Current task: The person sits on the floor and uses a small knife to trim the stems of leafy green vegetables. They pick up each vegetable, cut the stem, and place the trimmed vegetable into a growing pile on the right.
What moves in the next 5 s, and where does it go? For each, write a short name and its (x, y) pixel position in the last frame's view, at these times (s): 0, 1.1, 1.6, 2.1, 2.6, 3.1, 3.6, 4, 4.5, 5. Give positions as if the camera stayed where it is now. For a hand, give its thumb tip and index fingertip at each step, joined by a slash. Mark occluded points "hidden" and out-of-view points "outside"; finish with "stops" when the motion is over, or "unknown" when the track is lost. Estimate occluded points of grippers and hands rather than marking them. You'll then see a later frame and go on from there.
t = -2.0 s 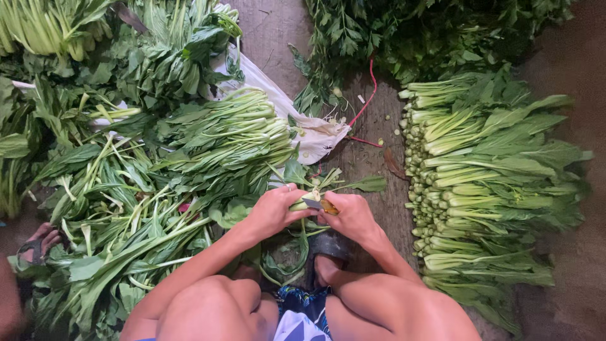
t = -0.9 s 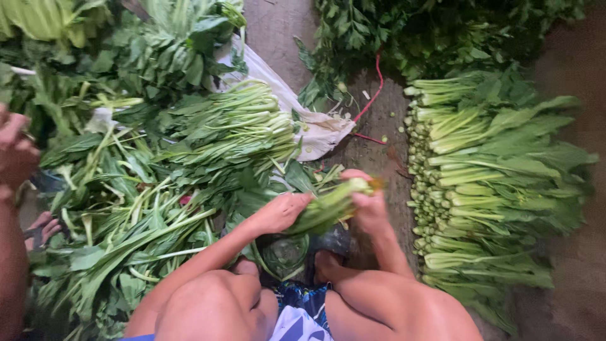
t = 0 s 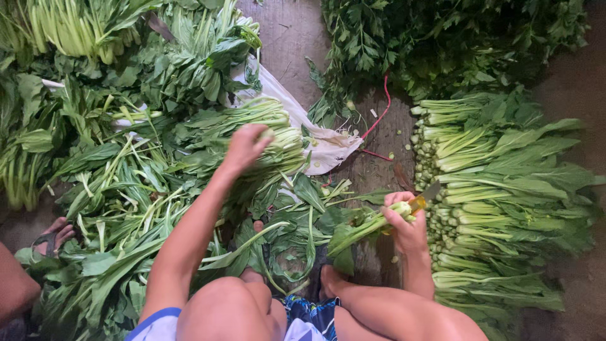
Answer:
small knife with orange handle: (421, 200) (347, 210) (350, 209) (365, 202) (371, 199) (377, 203) (370, 205) (359, 206) (449, 210) (478, 225)
bunch of leafy greens: (369, 227) (349, 222) (349, 219) (344, 219) (340, 220) (345, 234) (344, 238) (335, 229) (360, 235) (398, 230)
leafy green stalk: (258, 152) (323, 205) (322, 208) (323, 207) (308, 210) (276, 194) (265, 194) (331, 213) hidden hidden
left hand: (276, 134)/(269, 124) (332, 209)/(334, 195) (329, 216)/(330, 202) (330, 208)/(334, 200) (314, 196)/(315, 190) (284, 191)/(266, 185) (273, 192)/(261, 187) (326, 217)/(328, 206) (312, 244)/(299, 242) (287, 143)/(279, 142)
right hand: (386, 212)/(396, 203) (337, 222)/(345, 206) (339, 220)/(347, 206) (338, 217)/(339, 202) (344, 207)/(348, 191) (352, 211)/(353, 202) (346, 228)/(342, 212) (333, 221)/(332, 202) (419, 229)/(413, 205) (428, 235)/(432, 215)

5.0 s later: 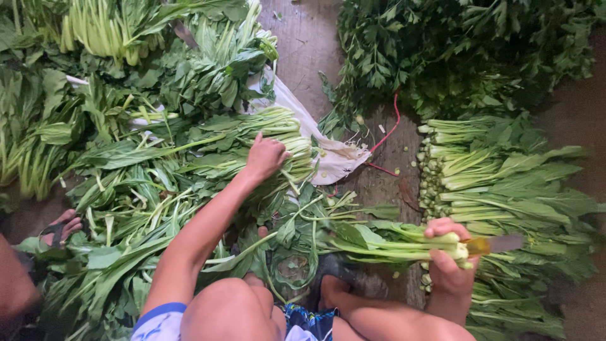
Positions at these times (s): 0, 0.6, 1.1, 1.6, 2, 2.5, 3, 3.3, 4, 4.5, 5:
small knife with orange handle: (487, 245) (386, 226) (367, 226) (364, 227) (379, 226) (381, 221) (375, 231) (454, 262) (492, 310) (472, 290) (455, 273)
bunch of leafy greens: (402, 246) (373, 228) (360, 236) (357, 237) (365, 234) (363, 227) (360, 238) (401, 261) outside (517, 331) hidden
leafy green stalk: (284, 152) (327, 214) (342, 223) (339, 225) (336, 220) (344, 217) (357, 229) hidden hidden hidden hidden
left hand: (293, 152)/(284, 150) (330, 190)/(334, 187) (342, 214)/(350, 211) (340, 217)/(348, 219) (333, 208)/(341, 202) (337, 214)/(343, 207) (341, 233)/(349, 227) (324, 229)/(330, 223) (310, 247)/(315, 242) (312, 251)/(314, 245) (311, 208)/(308, 201)
right hand: (434, 253)/(439, 233) (357, 231)/(366, 214) (347, 235)/(356, 215) (344, 238)/(352, 219) (351, 238)/(356, 219) (349, 228)/(359, 211) (347, 241)/(350, 225) (410, 264)/(416, 250) (490, 308)/(497, 297) (430, 301)/(453, 289) (445, 257)/(453, 254)

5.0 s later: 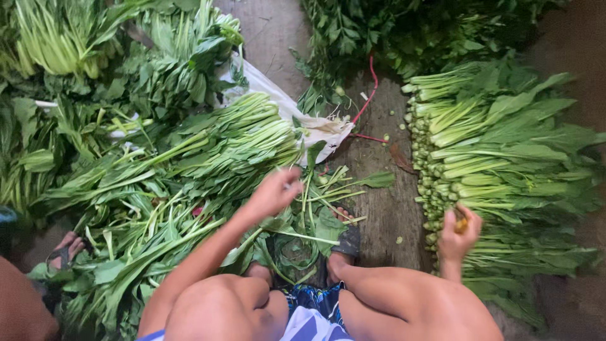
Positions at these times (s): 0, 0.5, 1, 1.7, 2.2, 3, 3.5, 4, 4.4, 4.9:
small knife with orange handle: (461, 224) (357, 202) (359, 201) (358, 203) (360, 187) (335, 191) (341, 189) (459, 163) (412, 163) (411, 169)
bunch of leafy greens: hidden (281, 146) (272, 145) (226, 133) (302, 181) (316, 193) (316, 202) (389, 197) (366, 204) (367, 208)
leafy green stalk: hidden hidden hidden hidden hidden hidden hidden hidden (274, 132) (234, 134)
left hand: (301, 186)/(298, 179) (290, 154)/(282, 125) (285, 151)/(283, 131) (250, 134)/(236, 120) (312, 186)/(315, 170) (324, 202)/(325, 191) (313, 186)/(320, 181) (243, 176)/(232, 175) (289, 141)/(278, 122) (246, 122)/(246, 116)
right hand: (449, 210)/(457, 207) (342, 198)/(341, 197) (345, 199)/(342, 200) (348, 200)/(341, 205) (365, 171)/(358, 193) (344, 188)/(342, 177) (325, 200)/(330, 190) (440, 172)/(430, 162) (387, 170)/(385, 170) (380, 181)/(384, 176)

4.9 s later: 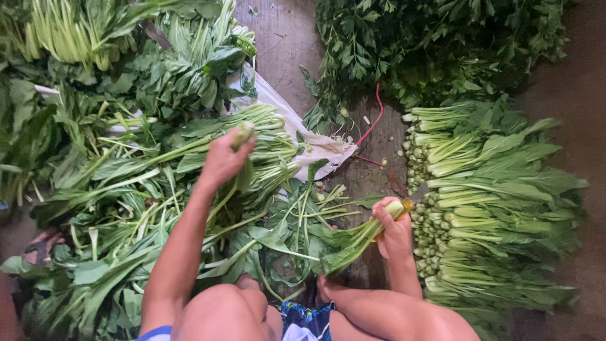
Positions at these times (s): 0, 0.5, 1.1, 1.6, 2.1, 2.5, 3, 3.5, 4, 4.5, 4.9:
small knife with orange handle: (410, 201) (383, 214) (343, 219) (341, 222) (368, 209) (365, 205) (402, 197) (388, 205) (517, 230) (403, 210) (344, 212)
bunch of leafy greens: (365, 235) (366, 228) (346, 230) (345, 233) (359, 228) (355, 224) (373, 222) (336, 224) (416, 211) (390, 217) (341, 220)
leafy green stalk: (242, 150) (283, 186) (313, 209) (314, 214) (315, 210) (313, 207) (294, 212) (291, 202) (276, 174) (294, 194) (316, 208)
left hand: (256, 139)/(257, 133) (297, 186)/(301, 173) (322, 219)/(323, 217) (323, 227)/(323, 223) (322, 215)/(328, 211) (320, 213)/(325, 195) (288, 186)/(303, 186) (294, 189)/(298, 189) (264, 176)/(269, 164) (298, 190)/(297, 180) (320, 214)/(319, 204)
right hand: (379, 210)/(383, 205) (352, 220)/(364, 219) (334, 224)/(343, 216) (333, 231)/(341, 219) (341, 234)/(348, 224) (335, 227)/(341, 218) (370, 201)/(383, 184) (356, 213)/(357, 201) (488, 218)/(482, 206) (371, 210)/(379, 205) (328, 224)/(335, 208)

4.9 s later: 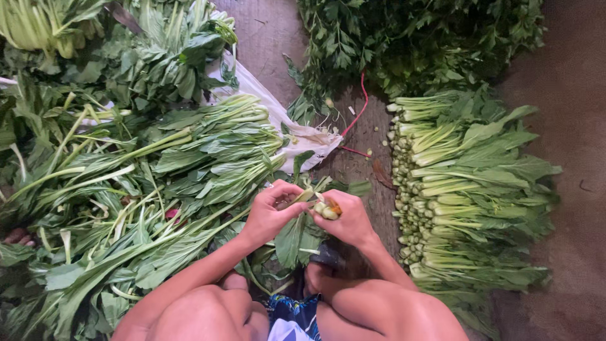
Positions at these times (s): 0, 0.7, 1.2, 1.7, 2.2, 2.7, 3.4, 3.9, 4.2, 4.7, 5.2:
small knife with orange handle: (329, 204) (339, 202) (347, 194) (441, 217) hidden hidden (390, 189) (360, 199) (352, 200) (334, 203) (310, 201)
bunch of leafy greens: (327, 212) (332, 213) (333, 212) (382, 240) outside (504, 217) (474, 200) stops
bunch of leafy greens: hidden hidden hidden hidden hidden hidden (261, 171) (267, 184) (273, 190) (280, 209) (286, 212)
left hand: (305, 207)/(304, 196) (304, 206)/(310, 197) (310, 207)/(310, 197) (270, 210)/(268, 200) (272, 218)/(272, 211) (276, 221)/(279, 214) (276, 176)/(266, 154) (269, 196)/(265, 181) (272, 207)/(274, 189) (287, 202)/(294, 202) (292, 202)/(302, 196)
right hand: (314, 216)/(320, 200) (317, 219)/(325, 208) (314, 219)/(316, 201) (408, 225)/(400, 211) (579, 232)/outside (430, 208)/(451, 192) (384, 186)/(377, 185) (351, 199)/(343, 199) (343, 201)/(335, 201) (340, 198)/(331, 211) (316, 203)/(319, 211)

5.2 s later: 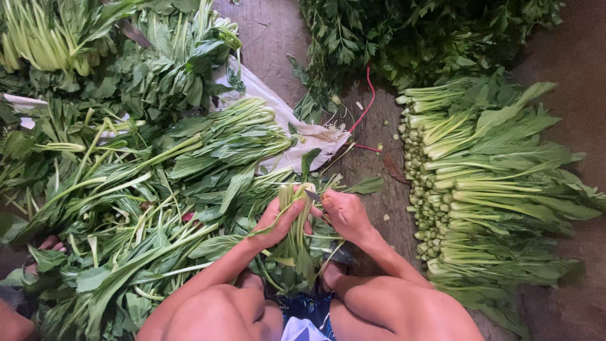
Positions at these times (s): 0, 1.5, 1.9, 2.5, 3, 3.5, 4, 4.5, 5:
small knife with orange handle: (320, 199) (330, 196) (336, 202) (355, 201) (464, 178) (507, 182) (458, 181) (335, 209) (317, 212)
bunch of leafy greens: (296, 210) (303, 213) (307, 218) (324, 230) (400, 207) (440, 203) (424, 202) (329, 212) (318, 218)
left hand: (301, 200)/(312, 194) (302, 201)/(313, 192) (306, 205)/(312, 201) (307, 207)/(314, 207) (298, 195)/(300, 191) (257, 172)/(261, 167) (272, 194)/(272, 176) (294, 206)/(293, 203) (302, 213)/(301, 210)
right hand: (325, 200)/(330, 208) (310, 209)/(310, 197) (322, 214)/(317, 207) (351, 214)/(342, 212) (456, 186)/(432, 184) (495, 180)/(475, 181) (420, 185)/(431, 181) (316, 217)/(326, 209) (310, 224)/(313, 215)

